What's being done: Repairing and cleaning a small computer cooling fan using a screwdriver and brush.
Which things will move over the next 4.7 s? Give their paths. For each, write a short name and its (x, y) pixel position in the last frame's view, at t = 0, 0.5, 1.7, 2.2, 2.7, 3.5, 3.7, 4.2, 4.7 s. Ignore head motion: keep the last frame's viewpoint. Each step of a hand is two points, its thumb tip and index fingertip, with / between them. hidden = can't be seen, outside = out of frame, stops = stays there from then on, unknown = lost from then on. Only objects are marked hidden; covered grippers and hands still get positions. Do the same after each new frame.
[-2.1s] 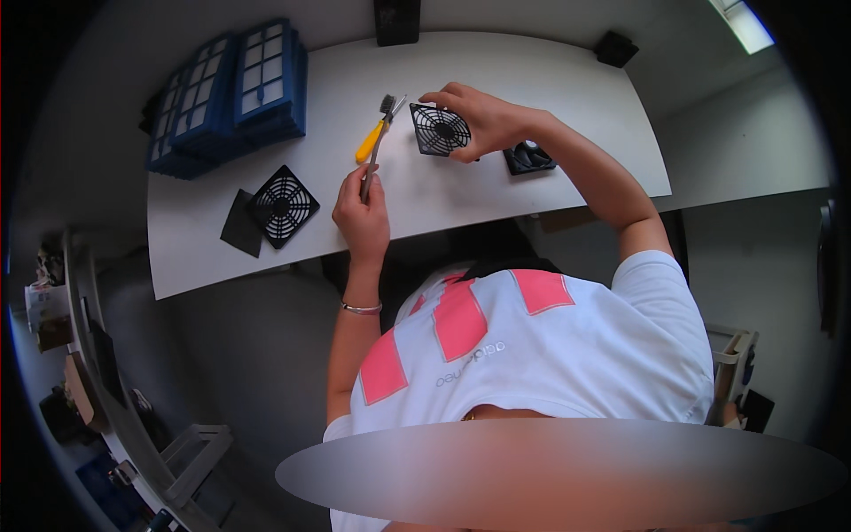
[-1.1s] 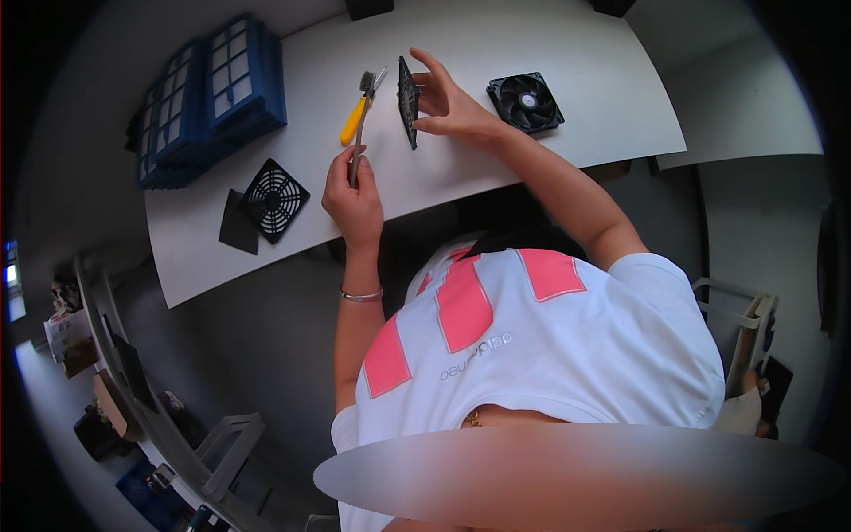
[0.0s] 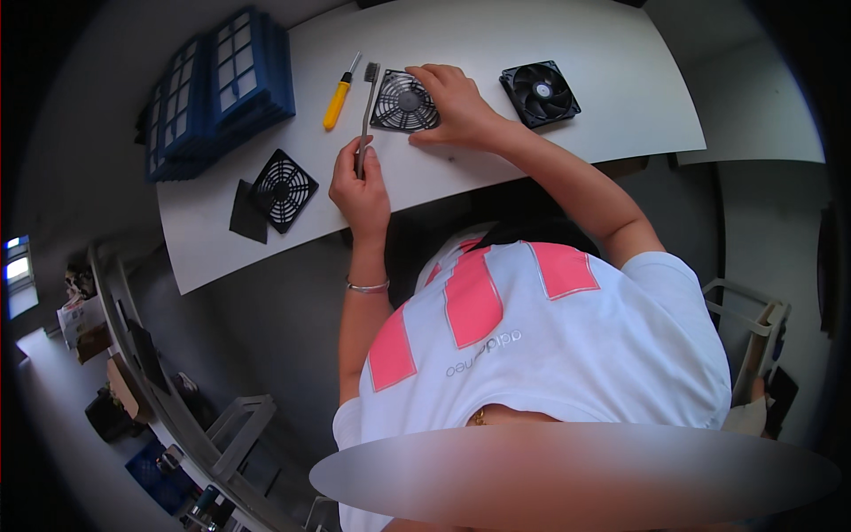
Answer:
black square fan grille: (408, 101) (414, 88) (449, 48) (452, 54) (456, 49) (423, 64) (417, 64) (423, 61) (434, 59)
gray toothbrush: (367, 120) (457, 158) (424, 109) (434, 113) (437, 112) (362, 72) (354, 74) (353, 61) (359, 46)
left hand: (369, 150)/(365, 141) (443, 176)/(435, 157) (409, 128)/(402, 120) (408, 132)/(409, 120) (412, 132)/(414, 120) (378, 93)/(387, 97) (375, 93)/(379, 94) (378, 87)/(384, 86) (386, 80)/(392, 71)
right hand: (417, 134)/(410, 67) (421, 117)/(417, 54) (453, 54)/(453, 22) (458, 71)/(450, 20) (461, 70)/(454, 25) (436, 99)/(419, 36) (430, 98)/(409, 37) (440, 97)/(421, 38) (446, 100)/(428, 41)

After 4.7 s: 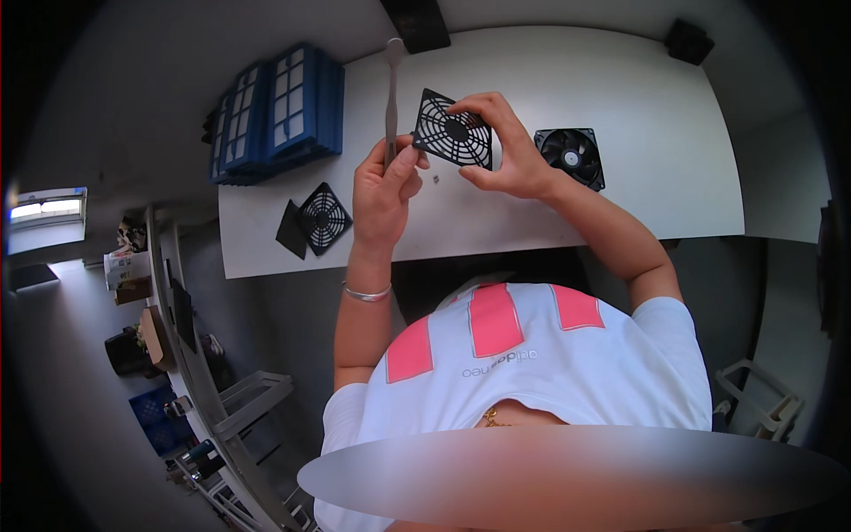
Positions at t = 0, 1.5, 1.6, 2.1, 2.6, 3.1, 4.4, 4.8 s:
black square fan grille: (456, 130) (487, 130) (490, 132) (491, 135) (487, 147) stops
gray toothbrush: (391, 109) (417, 202) stops
yellow-handled screwdriver: hidden (398, 152) (396, 147) (414, 163) (428, 163) (428, 164) (435, 186) (422, 194)
left hand: (407, 150)/(416, 140) (384, 172)/(375, 155) (380, 168)/(374, 155) (411, 178)/(395, 176) (430, 177)/(412, 174) (428, 179)/(411, 173) (425, 181)/(429, 207) (433, 189)/(430, 197)
right hand: (465, 170)/(454, 109) (508, 77)/(444, 100) (507, 77)/(447, 101) (502, 83)/(451, 110) (488, 95)/(445, 127) (488, 99)/(446, 125) (478, 129)/(453, 116) (473, 150)/(454, 115)

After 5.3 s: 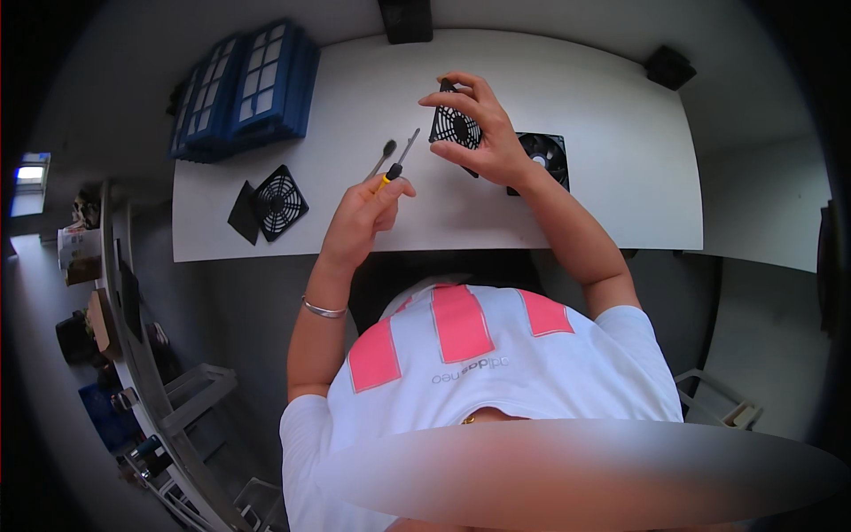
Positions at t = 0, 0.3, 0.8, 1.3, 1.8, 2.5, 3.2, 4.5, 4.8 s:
black square fan grille: (460, 129) (453, 136) (450, 140) (447, 161) (444, 171) (442, 186) (447, 198) (428, 199) (433, 210)
yellow-handled screwdriver: (387, 180) (392, 158) (402, 161) (400, 158) (395, 170) (383, 152) (383, 164) (380, 181) (382, 186)
left hand: (395, 176)/(411, 192) (411, 160)/(421, 152) (413, 168)/(427, 167) (424, 173)/(424, 164) (416, 174)/(403, 168) (406, 159)/(399, 162) (395, 172)/(406, 163) (400, 185)/(396, 183) (402, 190)/(396, 185)
right hand: (435, 149)/(427, 103) (426, 166)/(417, 113) (427, 178)/(416, 119) (427, 184)/(419, 133) (429, 162)/(435, 145) (428, 163)/(439, 154) (426, 162)/(430, 165) (424, 156)/(399, 154) (426, 149)/(402, 162)

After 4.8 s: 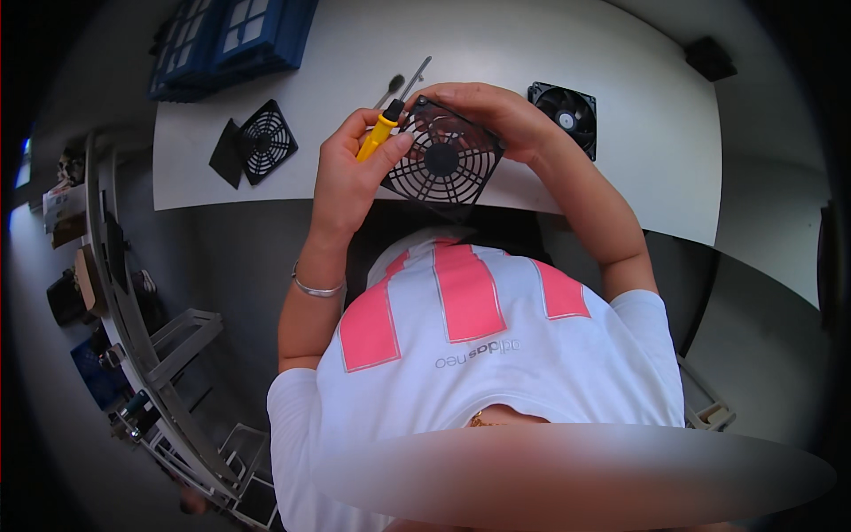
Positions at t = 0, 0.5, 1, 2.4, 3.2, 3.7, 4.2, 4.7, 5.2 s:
black square fan grille: (441, 158) (443, 168) (382, 122) (452, 50) (477, 36) (486, 35) stops
yellow-handled screwdriver: (384, 126) (386, 128) (417, 73) (404, 137) (431, 128) (428, 123) (428, 128) (434, 133) (436, 140)
left hand: (408, 133)/(401, 127) (410, 139)/(404, 130) (380, 131)/(405, 131) (400, 135)/(400, 107) (427, 139)/(430, 111) (430, 129)/(418, 121) (427, 136)/(416, 128) (428, 137)/(417, 136) (434, 130)/(424, 150)
right hand: (441, 88)/(410, 101) (439, 97)/(416, 109) (441, 96)/(430, 95) (474, 42)/(427, 45) (475, 43)/(439, 47) (501, 39)/(451, 84) (494, 42)/(475, 85) (487, 50)/(456, 69) (492, 48)/(456, 75)

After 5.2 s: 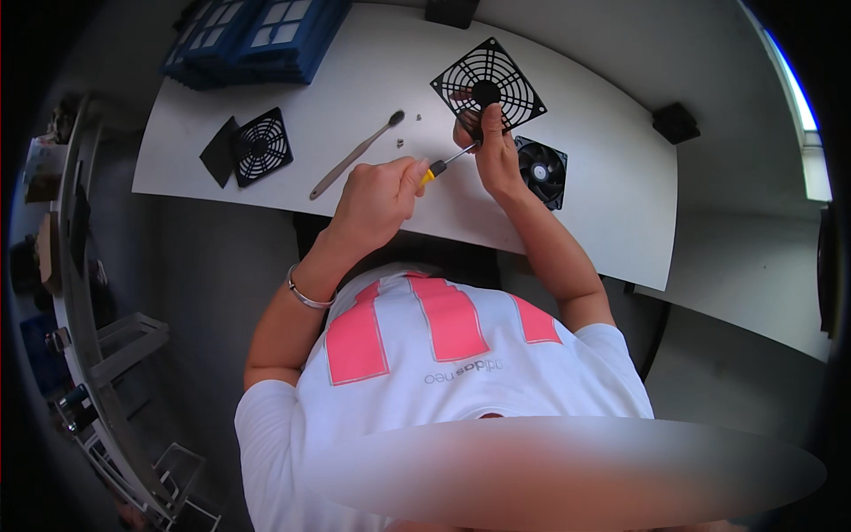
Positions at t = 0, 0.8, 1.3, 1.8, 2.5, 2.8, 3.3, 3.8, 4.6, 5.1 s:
black square fan grille: (487, 93) (475, 101) (465, 102) (377, 132) (410, 109) (404, 107) (405, 112) (399, 157) (450, 209) (459, 195)
yellow-handled screwdriver: (428, 174) (444, 151) (412, 144) (336, 169) (355, 163) (400, 161) (394, 174) (362, 197) (392, 213) (405, 178)
left hand: (429, 165)/(415, 182) (452, 156)/(447, 135) (432, 142)/(416, 123) (372, 151)/(364, 145) (381, 143)/(375, 141) (429, 150)/(418, 143) (420, 168)/(408, 156) (390, 193)/(386, 193) (417, 229)/(424, 225) (426, 193)/(439, 193)
right hand: (492, 100)/(453, 120) (474, 110)/(433, 120) (460, 115)/(438, 124) (447, 110)/(428, 124) (439, 142)/(442, 126) (437, 150)/(438, 133) (434, 160)/(437, 144) (407, 201)/(406, 186) (422, 251)/(421, 180) (434, 217)/(445, 176)

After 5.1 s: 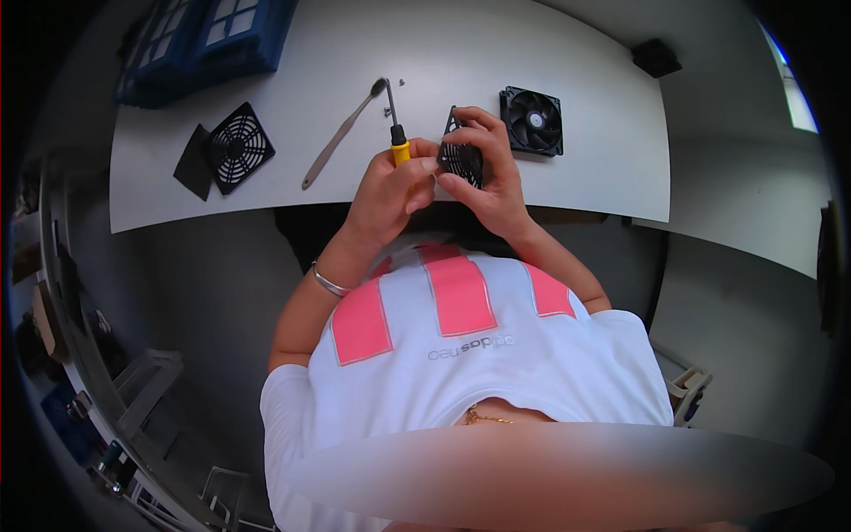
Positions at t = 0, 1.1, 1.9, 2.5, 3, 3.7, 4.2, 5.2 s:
black square fan grille: (461, 156) (455, 148) (473, 148) (466, 152) (470, 148) (469, 150) (469, 147) (452, 141)
yellow-handled screwdriver: (400, 148) (402, 157) (391, 156) (390, 161) (399, 161) (394, 164) (408, 165) (398, 126)
left hand: (427, 159)/(439, 157) (405, 163)/(409, 135) (389, 163)/(384, 144) (401, 163)/(397, 155) (400, 163)/(404, 179) (404, 158)/(410, 173) (411, 169)/(418, 176) (422, 133)/(423, 127)
right hand: (439, 183)/(444, 138) (474, 121)/(447, 96) (467, 135)/(455, 102) (463, 137)/(449, 107) (463, 138)/(454, 103) (459, 140)/(450, 105) (458, 150)/(451, 115) (437, 156)/(437, 124)

